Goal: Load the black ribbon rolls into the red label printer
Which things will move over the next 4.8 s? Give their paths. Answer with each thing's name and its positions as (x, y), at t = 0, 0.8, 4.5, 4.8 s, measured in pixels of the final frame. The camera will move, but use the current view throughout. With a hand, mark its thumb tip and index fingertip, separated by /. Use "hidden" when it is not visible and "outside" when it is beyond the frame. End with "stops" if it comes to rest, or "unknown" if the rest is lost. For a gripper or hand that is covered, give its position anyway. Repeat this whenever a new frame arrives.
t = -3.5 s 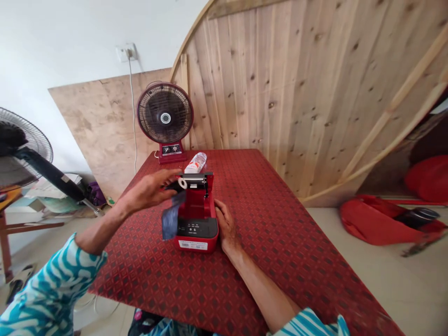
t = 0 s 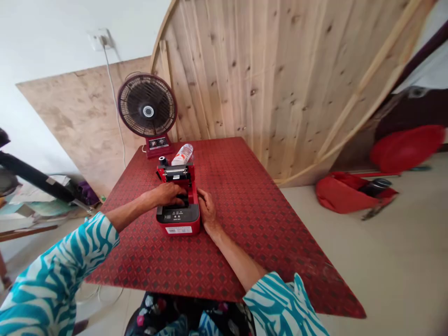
left hand: (181, 201)/(185, 199) (183, 205)/(185, 208) (162, 206)/(166, 186) (162, 199)/(167, 186)

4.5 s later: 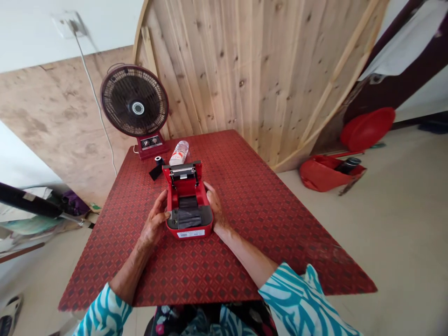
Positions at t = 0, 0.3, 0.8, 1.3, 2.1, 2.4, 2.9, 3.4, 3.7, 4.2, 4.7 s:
black ribbon roll with white core: (188, 202) (188, 202) (189, 200) (190, 198) (144, 188) stops
black ribbon roll with white core: (159, 163) (159, 163) (159, 163) (159, 163) (159, 163) (159, 163) (161, 163) (141, 176) (190, 196) (191, 198) (199, 202)
left hand: (169, 212)/(169, 190) (169, 206)/(171, 190) (189, 204)/(193, 202) (189, 202)/(195, 193) (148, 188)/(148, 182) (142, 184)/(147, 176) (161, 165)/(162, 164) (143, 181)/(144, 172) (188, 206)/(190, 193) (187, 203)/(191, 200) (183, 207)/(185, 200)

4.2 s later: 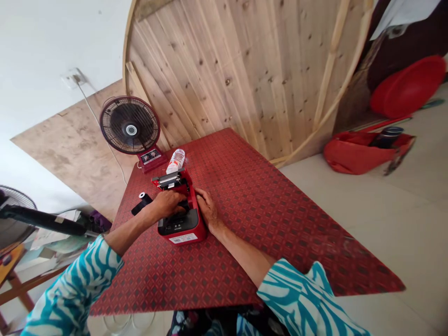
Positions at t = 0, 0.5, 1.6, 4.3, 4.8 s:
left hand: (182, 209)/(186, 206) (169, 213)/(173, 207) (178, 235)/(183, 234) (166, 226)/(166, 200) (166, 226)/(166, 201)

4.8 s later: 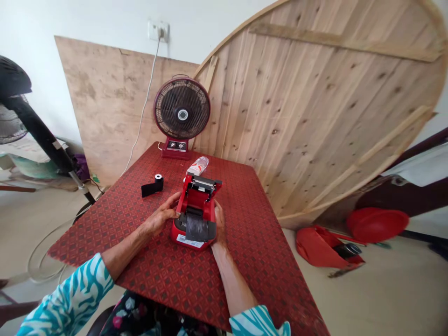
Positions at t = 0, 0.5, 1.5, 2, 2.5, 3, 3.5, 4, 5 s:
black ribbon roll with white core: (159, 182) (159, 182) (159, 182) (159, 182) (159, 182) (155, 181) (201, 203) (202, 205) (203, 209)
black ribbon roll with white core: (195, 211) (196, 210) (179, 178) stops
left hand: (176, 216)/(183, 193) (197, 207)/(197, 209) (175, 183)/(184, 176) (179, 177)/(180, 174) (158, 176)/(161, 170) (157, 181)/(158, 176) (200, 208)/(204, 202) unknown

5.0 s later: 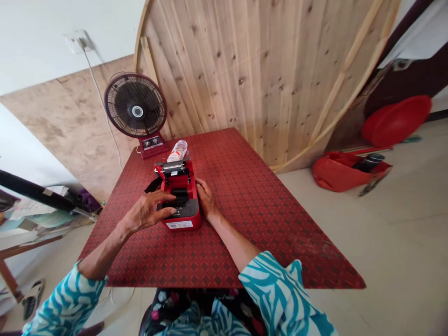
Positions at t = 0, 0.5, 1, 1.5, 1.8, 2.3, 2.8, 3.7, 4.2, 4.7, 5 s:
left hand: (173, 206)/(176, 199) (176, 212)/(180, 212) (176, 223)/(182, 221) (174, 228)/(182, 222) (158, 201)/(161, 193) (166, 198)/(164, 183) (160, 204)/(165, 187) (161, 208)/(163, 187) (177, 189)/(187, 187) (181, 197)/(185, 196) (183, 200)/(185, 199)
right hand: (197, 184)/(192, 179) (197, 185)/(193, 180) (201, 174)/(198, 169) (194, 181)/(190, 181) (194, 186)/(193, 179) (196, 187)/(194, 178) unknown

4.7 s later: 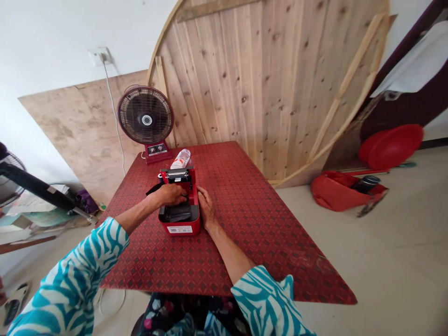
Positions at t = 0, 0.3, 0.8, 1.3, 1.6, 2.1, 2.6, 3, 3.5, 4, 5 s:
black ribbon roll with white core: (181, 201) (183, 201) (157, 185) (150, 180) stops
black ribbon roll with white core: (161, 178) (161, 178) (161, 178) (161, 178) (161, 178) (151, 179) (168, 192) (182, 197) (183, 201) (181, 200) (176, 203)
left hand: (183, 202)/(186, 202) (184, 206)/(186, 205) (162, 190)/(164, 182) (152, 181)/(153, 176) (156, 178)/(158, 173) (158, 177)/(157, 173) (168, 198)/(169, 189) (183, 201)/(184, 197) (178, 204)/(180, 199) (175, 210)/(178, 211) (174, 227)/(179, 224)
right hand: (199, 192)/(195, 187) (199, 193)/(195, 188) (199, 194)/(197, 190) (201, 195)/(196, 191) (201, 195)/(198, 191) (199, 193)/(197, 189) (198, 192)/(195, 186) (199, 192)/(194, 185) (199, 192)/(194, 186) (199, 193)/(195, 187) (199, 172)/(190, 176)

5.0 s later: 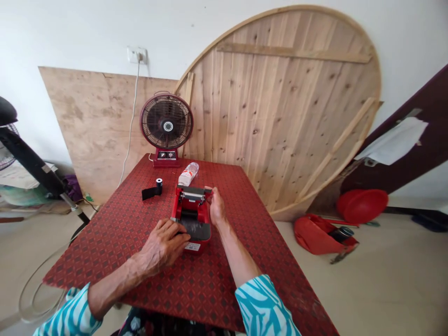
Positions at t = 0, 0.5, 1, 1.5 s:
left hand: (186, 240)/(191, 238) (178, 225)/(182, 221) (177, 211)/(176, 197) (172, 220)/(176, 201)
right hand: (214, 188)/(202, 190) (207, 209)/(205, 202) (207, 210)/(207, 200) unknown

